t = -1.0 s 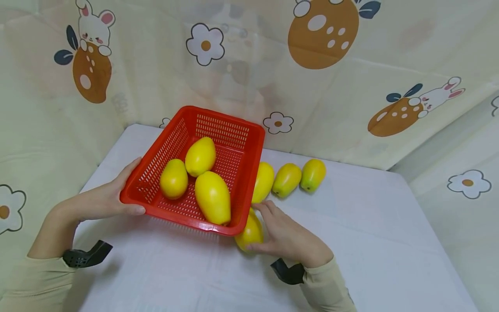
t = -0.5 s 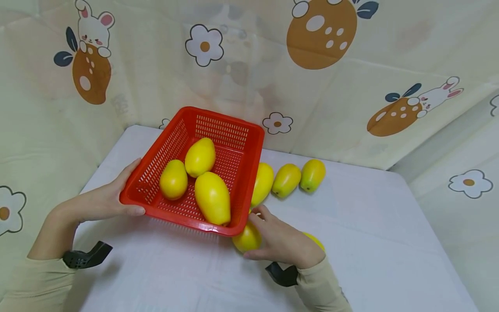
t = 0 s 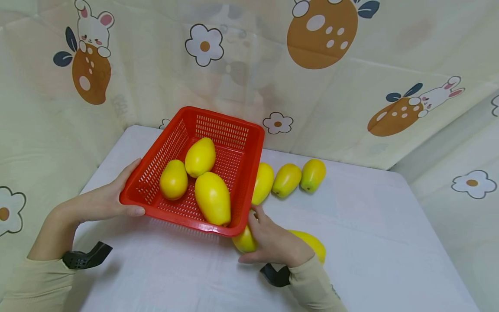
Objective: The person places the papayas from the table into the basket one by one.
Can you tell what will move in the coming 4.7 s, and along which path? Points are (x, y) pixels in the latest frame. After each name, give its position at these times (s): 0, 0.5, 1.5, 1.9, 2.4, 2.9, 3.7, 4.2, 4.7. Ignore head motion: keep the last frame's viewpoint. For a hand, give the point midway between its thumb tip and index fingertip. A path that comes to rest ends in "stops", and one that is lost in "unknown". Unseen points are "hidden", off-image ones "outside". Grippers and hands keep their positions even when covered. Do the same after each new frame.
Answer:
yellow papaya: (246, 234) (245, 234) (245, 239) (244, 243) (243, 243) (250, 236) (271, 232) (278, 224) (281, 215)
right hand: (245, 228) (245, 228) (245, 232) (242, 234) (241, 233) (249, 232) (269, 226) (277, 217) (281, 208)

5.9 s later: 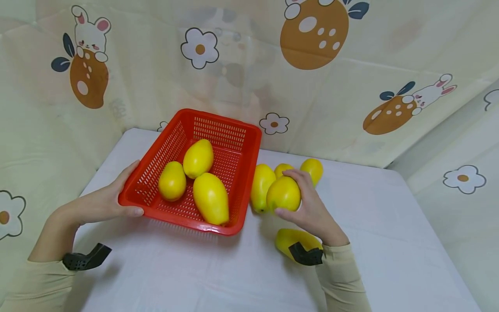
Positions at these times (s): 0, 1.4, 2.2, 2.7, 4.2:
yellow papaya: (284, 197) (281, 191) (265, 193) (244, 204) (236, 205)
right hand: (285, 190) (284, 186) (268, 193) (248, 207) (238, 207)

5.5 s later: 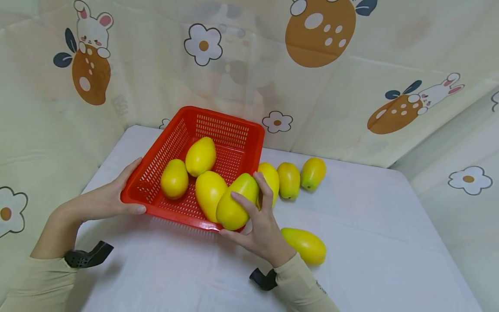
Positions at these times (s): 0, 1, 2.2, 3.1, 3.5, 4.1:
yellow papaya: (238, 202) (227, 199) (215, 201) (222, 198) stops
right hand: (236, 211) (236, 207) (229, 213) (257, 191) (276, 190) (289, 201)

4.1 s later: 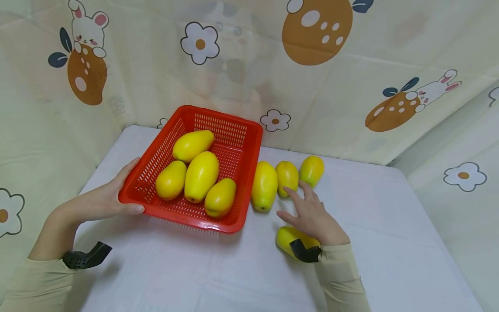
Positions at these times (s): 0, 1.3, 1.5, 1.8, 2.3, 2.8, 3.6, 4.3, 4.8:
yellow papaya: (299, 243) (299, 243) (299, 243) (299, 243) (299, 243) (319, 230) (320, 210) (313, 206) (312, 210)
right hand: (288, 199) (289, 188) (289, 190) (291, 191) (299, 198) (312, 202) (320, 195) (311, 200) (309, 204)

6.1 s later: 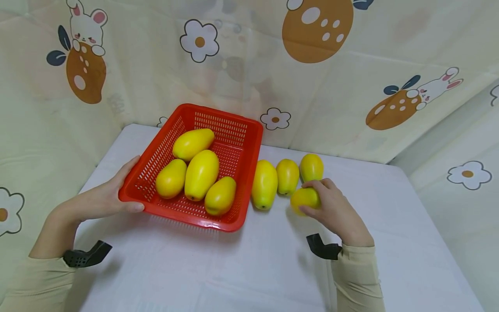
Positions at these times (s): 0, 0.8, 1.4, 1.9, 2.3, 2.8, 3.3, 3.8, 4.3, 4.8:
yellow papaya: (306, 201) (302, 189) (286, 181) (276, 181) (264, 184) (243, 196) (231, 201) (221, 204) (198, 200) (197, 202)
right hand: (308, 197) (305, 186) (290, 183) (280, 185) (269, 191) (251, 203) (235, 208) (228, 210) (221, 219) (216, 224)

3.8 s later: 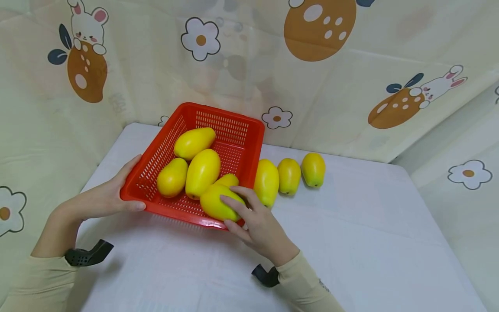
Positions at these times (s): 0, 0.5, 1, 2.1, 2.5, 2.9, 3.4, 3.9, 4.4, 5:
yellow papaya: (223, 204) (199, 199) stops
right hand: (230, 209) (222, 218) (217, 223) (281, 174) (281, 177) (279, 179) (289, 176) (296, 179) (302, 180) (300, 181)

